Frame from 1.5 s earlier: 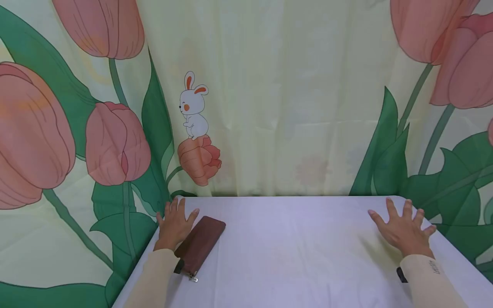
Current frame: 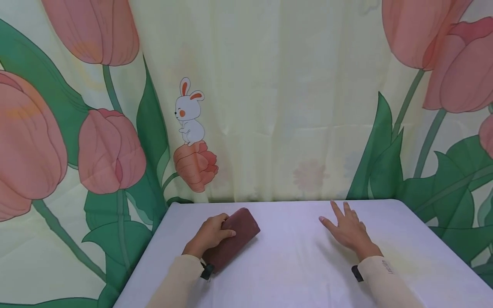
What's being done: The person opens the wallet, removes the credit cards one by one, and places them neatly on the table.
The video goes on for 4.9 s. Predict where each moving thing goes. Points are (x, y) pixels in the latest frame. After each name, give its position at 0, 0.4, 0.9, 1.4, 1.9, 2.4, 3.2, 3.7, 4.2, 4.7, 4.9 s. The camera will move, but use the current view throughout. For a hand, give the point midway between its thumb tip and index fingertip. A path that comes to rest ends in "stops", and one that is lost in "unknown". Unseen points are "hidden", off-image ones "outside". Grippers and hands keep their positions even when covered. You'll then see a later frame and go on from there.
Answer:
maroon zip wallet: (231, 240) (250, 244) (265, 251) (272, 253) (282, 246) (281, 249) (279, 253) stops
left hand: (235, 231) (256, 237) (273, 245) (271, 252) (256, 261) (251, 262) (246, 249) (253, 242) (261, 241) (275, 240) (280, 240)
right hand: (330, 212) (301, 214) (277, 234) (286, 250) (297, 246) (296, 250) (294, 253) (294, 254) (295, 255) (288, 249) (278, 246)

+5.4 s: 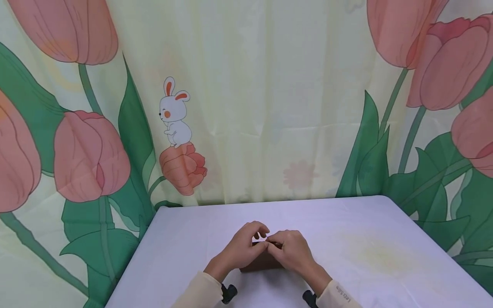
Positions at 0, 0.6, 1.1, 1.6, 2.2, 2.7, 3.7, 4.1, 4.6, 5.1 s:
left hand: (271, 241) (264, 249) (263, 249) (263, 250) (263, 251) (264, 251) (301, 256) stops
right hand: (271, 247) (276, 241) (294, 237) (311, 240) (312, 248) (312, 243) (312, 244) (313, 244) (313, 244) (312, 255)

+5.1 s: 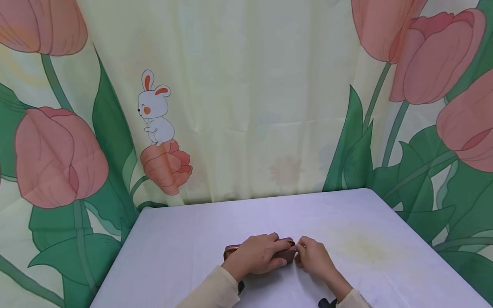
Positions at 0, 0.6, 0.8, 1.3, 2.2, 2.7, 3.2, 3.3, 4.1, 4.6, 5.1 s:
red VIP card: hidden hidden hidden hidden hidden hidden hidden hidden hidden (254, 259) (292, 221)
left hand: (291, 256) (276, 253) (263, 248) (251, 246) (255, 253) (254, 258) stops
right hand: (300, 251) (302, 258) (302, 257) (298, 241) (277, 244) (274, 244) (275, 270) (276, 268) (276, 262) (267, 254) (310, 216)

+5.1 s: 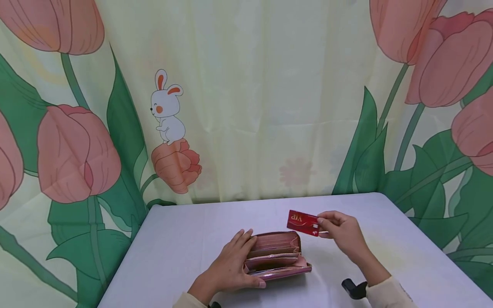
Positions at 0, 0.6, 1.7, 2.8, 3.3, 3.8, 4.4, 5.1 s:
red VIP card: (304, 223) (332, 223) (330, 233) stops
right hand: (321, 219) (351, 225) (351, 232) (303, 230) (284, 255) (282, 272) (281, 268) (292, 248)

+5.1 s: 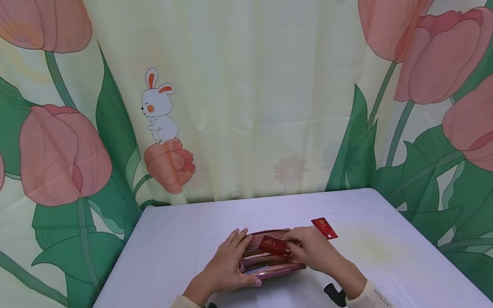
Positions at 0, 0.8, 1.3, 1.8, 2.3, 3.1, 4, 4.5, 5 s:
red VIP card: (275, 246) (340, 212) (346, 223) (345, 225) (345, 225) hidden (345, 224) stops
right hand: (287, 245) (354, 214) (360, 224) (358, 227) (356, 228) (327, 216) (276, 248) (267, 268) (265, 268)

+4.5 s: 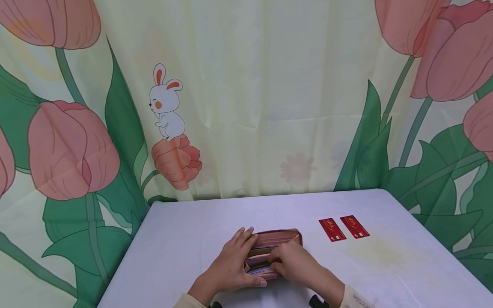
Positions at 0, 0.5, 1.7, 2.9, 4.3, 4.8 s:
silver-white card: hidden hidden (268, 260) (348, 251) (350, 257) (350, 257)
right hand: (272, 268) (270, 268) (281, 259) (362, 253) (351, 249) (313, 241)

